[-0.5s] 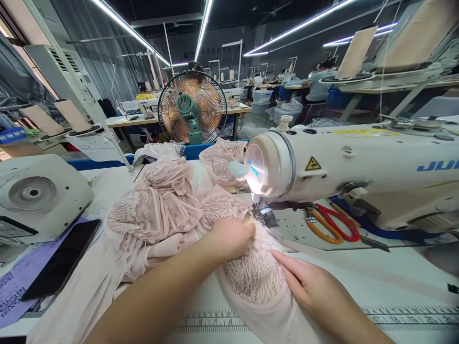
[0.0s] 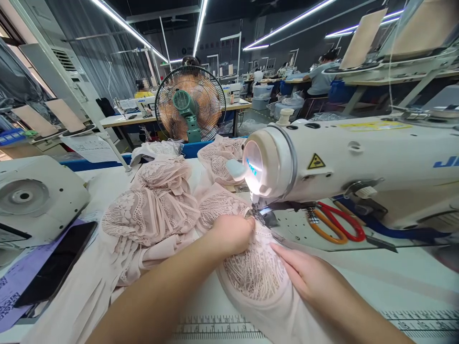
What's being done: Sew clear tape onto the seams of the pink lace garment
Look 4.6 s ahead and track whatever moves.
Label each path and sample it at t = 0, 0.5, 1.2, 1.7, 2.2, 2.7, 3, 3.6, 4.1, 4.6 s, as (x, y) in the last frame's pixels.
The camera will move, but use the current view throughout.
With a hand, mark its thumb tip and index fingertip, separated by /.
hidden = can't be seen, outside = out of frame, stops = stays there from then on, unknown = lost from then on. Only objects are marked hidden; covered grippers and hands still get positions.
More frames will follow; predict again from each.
pink lace garment: (245, 245) (239, 236) (241, 227) (237, 210) (236, 199) (237, 197) (234, 200) (231, 190) (227, 185) (223, 181)
left hand: (241, 240)/(249, 224) (234, 220)/(238, 217) (253, 272)/(238, 230) (236, 244)/(233, 206) (231, 222)/(228, 192) (232, 211)/(233, 198) (288, 308)/(282, 289) (274, 283)/(268, 259) (263, 261)/(260, 238) (255, 239)/(253, 223)
right hand: (285, 258)/(267, 252) (274, 245)/(261, 242) (283, 263)/(269, 256) (273, 247)/(259, 230) (278, 250)/(262, 234) (291, 269)/(269, 256) (320, 301)/(302, 303) (293, 269)/(272, 253) (291, 259)/(265, 234) (291, 258)/(264, 228)

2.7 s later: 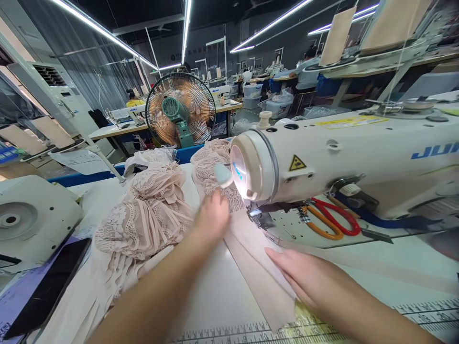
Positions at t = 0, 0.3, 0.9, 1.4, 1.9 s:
pink lace garment: (231, 201) (228, 205) (224, 194) (220, 190) (216, 186)
left hand: (226, 216)/(227, 202) (288, 315)/(281, 294) (273, 289)/(266, 263) (260, 266)/(257, 241) (252, 244)/(249, 226)
right hand: (289, 272)/(268, 260) (320, 304)/(303, 307) (291, 272)/(270, 256) (289, 261)/(262, 237) (289, 260)/(260, 231)

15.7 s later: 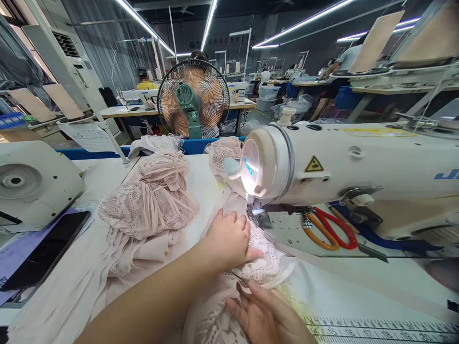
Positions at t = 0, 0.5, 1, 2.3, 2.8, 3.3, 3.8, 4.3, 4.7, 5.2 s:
pink lace garment: (233, 272) (230, 268) (222, 260) (220, 269) (219, 259) (216, 255) (214, 250) (207, 245) (212, 240) (212, 240)
left hand: (264, 251)/(249, 222) (258, 244)/(241, 217) (238, 237)/(242, 219) (249, 267)/(252, 260) (242, 238)/(242, 241) (241, 234)/(242, 236) (234, 223)/(240, 222) (227, 198)/(230, 199) (227, 176)/(218, 171) (210, 177)/(211, 181)
right hand: (249, 281)/(249, 279) (242, 266)/(244, 271) (241, 299)/(230, 271) (271, 267)/(259, 257) (263, 251)/(251, 242) (261, 251)/(251, 242) (264, 253)/(254, 246) (262, 253)/(255, 254) (262, 253)/(255, 255) (262, 253)/(258, 259)

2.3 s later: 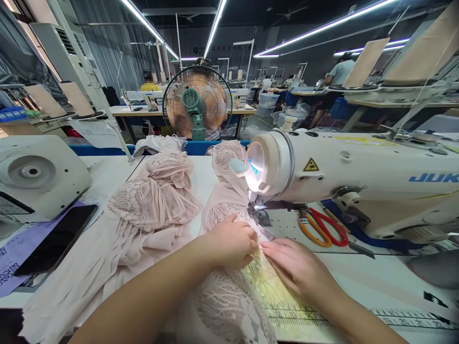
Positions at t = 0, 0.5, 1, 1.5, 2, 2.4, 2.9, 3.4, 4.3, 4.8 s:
pink lace garment: (226, 159) (226, 159) (226, 159) (226, 159) (226, 159) (225, 156) (222, 153) stops
pink lace garment: (224, 260) (223, 250) (221, 247) (219, 242) (213, 237) (218, 232) (218, 232) (217, 250) (235, 247) (238, 244)
left hand: (251, 259)/(253, 253) (244, 233)/(244, 237) (243, 229)/(243, 232) (236, 219)/(242, 219) (231, 196)/(233, 198) (230, 177)/(221, 172) (215, 176)/(215, 180) (254, 272)/(243, 264) (228, 240)/(242, 232) (233, 242)/(244, 222)
right hand: (271, 259)/(259, 251) (263, 245)/(252, 237) (262, 245)/(252, 237) (264, 247)/(255, 241) (263, 246)/(256, 248) (263, 247)/(256, 248) (263, 247)/(259, 251) (272, 262)/(266, 264) (261, 266)/(276, 290) (266, 259)/(280, 280)

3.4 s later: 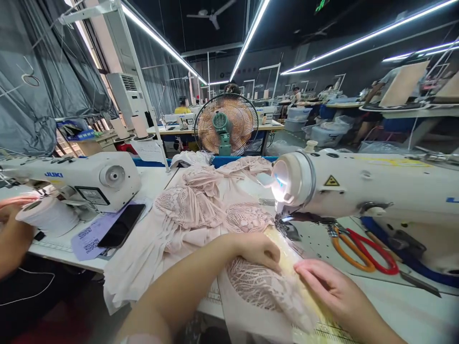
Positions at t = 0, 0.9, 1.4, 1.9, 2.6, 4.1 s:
pink lace garment: (247, 248) (264, 250) (267, 248) (269, 245) (267, 241) (266, 236)
left hand: (283, 275)/(272, 267) (256, 246)/(271, 241) (262, 248)/(273, 232) (286, 246)/(272, 244) (283, 241)/(275, 235) (270, 232)/(272, 228)
right hand: (302, 270)/(297, 273) (291, 272)/(307, 298) (296, 267)/(312, 289) (299, 266)/(285, 260) (295, 257)/(284, 253) (290, 248)/(279, 242)

